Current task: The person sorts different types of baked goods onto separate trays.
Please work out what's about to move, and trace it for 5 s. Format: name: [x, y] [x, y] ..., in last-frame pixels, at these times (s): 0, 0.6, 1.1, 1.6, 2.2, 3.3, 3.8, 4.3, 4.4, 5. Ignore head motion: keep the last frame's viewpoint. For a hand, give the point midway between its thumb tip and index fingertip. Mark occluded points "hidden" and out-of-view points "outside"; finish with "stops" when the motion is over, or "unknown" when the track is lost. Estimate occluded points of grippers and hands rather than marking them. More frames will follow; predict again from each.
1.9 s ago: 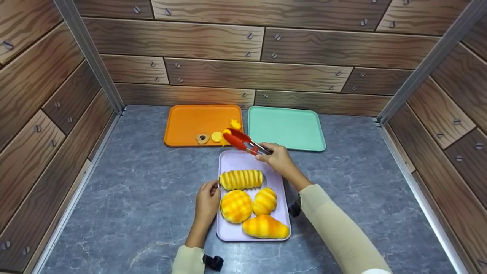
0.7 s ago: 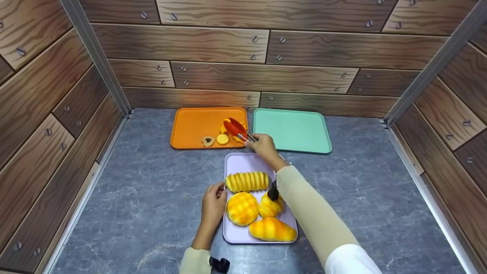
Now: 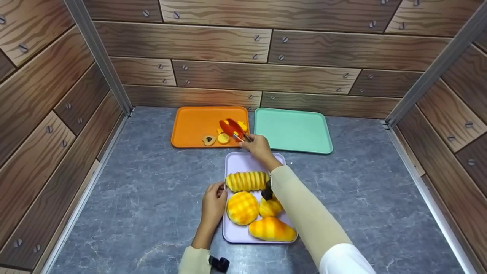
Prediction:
red-tipped metal tongs: [237, 133] [244, 132] [250, 143] [271, 168] [287, 179] [283, 179] [282, 180] [287, 176] [290, 173] [314, 152]
long ridged bread roll: [247, 181] [247, 181] [247, 181] [247, 181] [247, 181] [247, 181] [247, 181] [251, 171] [254, 167] [290, 132]
right hand: [249, 145] [256, 143] [264, 154] [285, 178] [303, 187] [297, 182] [298, 184] [303, 181] [305, 180] [326, 166]

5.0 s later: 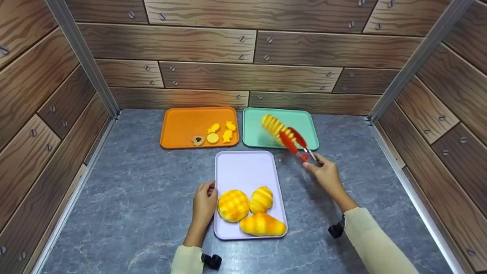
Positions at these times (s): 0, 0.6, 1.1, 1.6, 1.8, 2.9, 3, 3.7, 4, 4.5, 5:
red-tipped metal tongs: [301, 148] [314, 147] [316, 149] [314, 149] [316, 151] [302, 176] [301, 181] [294, 197] [292, 196] stops
long ridged bread roll: [278, 129] [300, 126] [305, 130] stops
right hand: [313, 161] [320, 159] [321, 165] [320, 162] [321, 164] [316, 183] [315, 186] [310, 197] [308, 196] stops

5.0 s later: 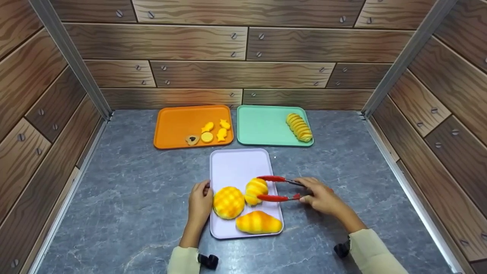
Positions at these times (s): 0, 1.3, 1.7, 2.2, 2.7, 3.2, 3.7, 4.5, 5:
red-tipped metal tongs: [287, 190] [301, 151] [299, 149] [297, 150] [294, 156] [280, 174] [269, 187] [258, 195] [258, 196]
small striped oval bun: [256, 191] [284, 135] stops
right hand: [302, 190] [312, 163] [309, 162] [308, 164] [308, 167] [297, 179] [285, 187] [276, 193] [275, 194]

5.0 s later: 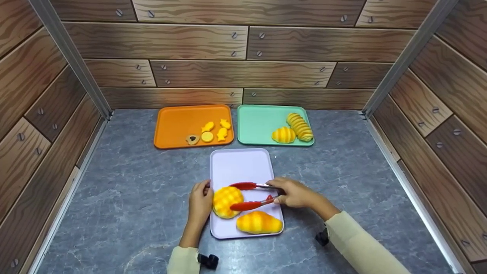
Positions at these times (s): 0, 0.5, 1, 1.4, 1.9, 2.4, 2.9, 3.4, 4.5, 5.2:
red-tipped metal tongs: [259, 196] [265, 193] [275, 163] [280, 144] [285, 131] [288, 127] [283, 129] [285, 130] [289, 174] [291, 206]
round crosshatched bun: [228, 202] [232, 196] [248, 152] [259, 127] [269, 112] [276, 111] [273, 118] stops
right hand: [275, 194] [281, 192] [290, 171] [295, 156] [297, 144] [299, 139] [294, 141] [297, 142] [305, 184] [307, 208]

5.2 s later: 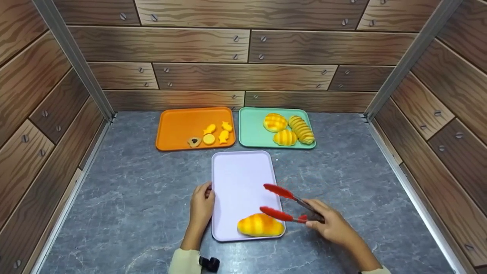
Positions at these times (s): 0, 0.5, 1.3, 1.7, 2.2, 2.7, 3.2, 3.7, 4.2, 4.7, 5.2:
red-tipped metal tongs: [293, 209] [290, 221] [290, 224] [289, 223] [290, 210] [290, 181] [284, 153] [273, 144] [269, 144] [273, 143] [295, 152]
golden tapered croissant: [260, 225] [260, 225] [260, 224] [260, 224] [260, 206] [267, 170] [265, 138] [260, 133] stops
right hand: [309, 211] [308, 221] [306, 223] [307, 223] [308, 213] [308, 190] [297, 165] [287, 155] [282, 152] [287, 154] [305, 167]

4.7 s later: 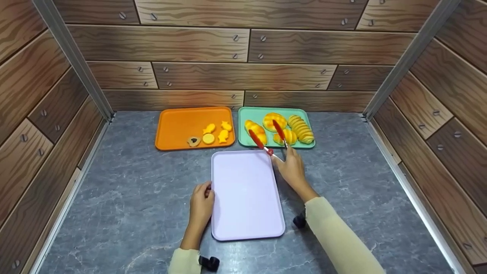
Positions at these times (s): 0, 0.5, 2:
red-tipped metal tongs: [272, 142] [295, 151] [319, 180]
right hand: [287, 154] [304, 167] [326, 196]

